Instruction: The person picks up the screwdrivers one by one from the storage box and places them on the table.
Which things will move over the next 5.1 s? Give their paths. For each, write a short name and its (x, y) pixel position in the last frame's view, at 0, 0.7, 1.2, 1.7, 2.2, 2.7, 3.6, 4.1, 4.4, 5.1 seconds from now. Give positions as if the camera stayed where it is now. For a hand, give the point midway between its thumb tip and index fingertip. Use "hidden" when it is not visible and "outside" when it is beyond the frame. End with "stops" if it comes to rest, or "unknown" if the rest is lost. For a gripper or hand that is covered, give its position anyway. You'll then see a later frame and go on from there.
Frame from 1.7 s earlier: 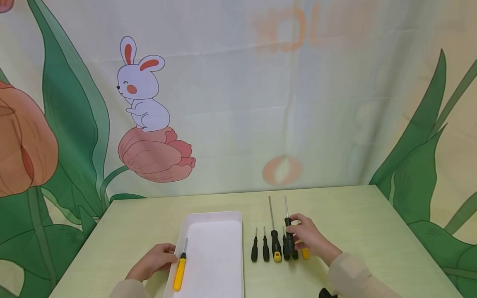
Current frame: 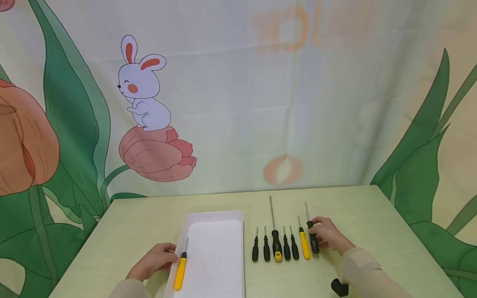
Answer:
black-handled screwdriver: (311, 228) (312, 232) (311, 233) (310, 233) (310, 233) (311, 233) (309, 240) stops
right hand: (297, 219) (298, 223) (298, 224) (297, 224) (297, 224) (298, 224) (304, 222) (301, 217) (294, 214) (283, 213)

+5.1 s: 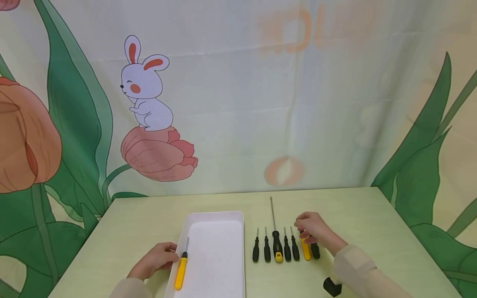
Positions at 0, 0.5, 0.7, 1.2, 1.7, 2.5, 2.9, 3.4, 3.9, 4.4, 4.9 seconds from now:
right hand: (284, 214) (274, 216) (270, 218) (258, 224) (247, 234) (229, 239) (220, 240) (208, 245) (200, 247) (194, 247) (190, 250)

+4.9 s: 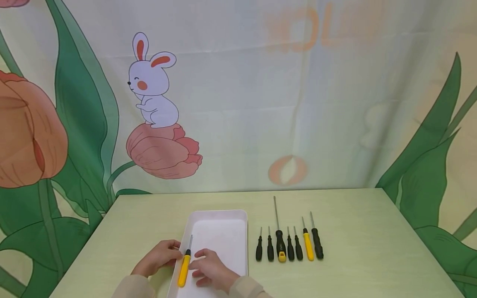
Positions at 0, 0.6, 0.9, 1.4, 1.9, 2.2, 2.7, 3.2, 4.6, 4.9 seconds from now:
yellow-handled screwdriver: (186, 260) (186, 260) (186, 261) (184, 266) (183, 269) (182, 272) (180, 275) (181, 274) (201, 268) (207, 267)
right hand: (192, 248) (188, 251) (188, 251) (184, 259) (183, 264) (181, 269) (179, 273) (180, 273) (200, 266) (205, 266)

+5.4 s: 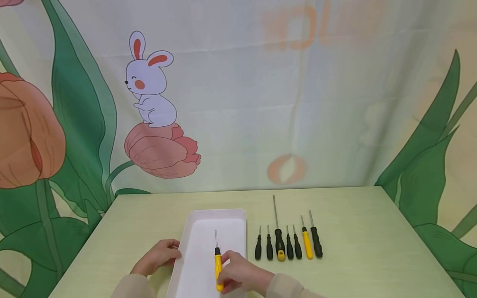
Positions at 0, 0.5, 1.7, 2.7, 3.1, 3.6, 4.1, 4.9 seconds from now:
yellow-handled screwdriver: (218, 261) (233, 253) (271, 235) (301, 223) (310, 220) (319, 221) (324, 228) (325, 233)
right hand: (215, 260) (228, 252) (262, 233) (290, 222) (298, 220) (306, 222) (311, 227) (312, 230)

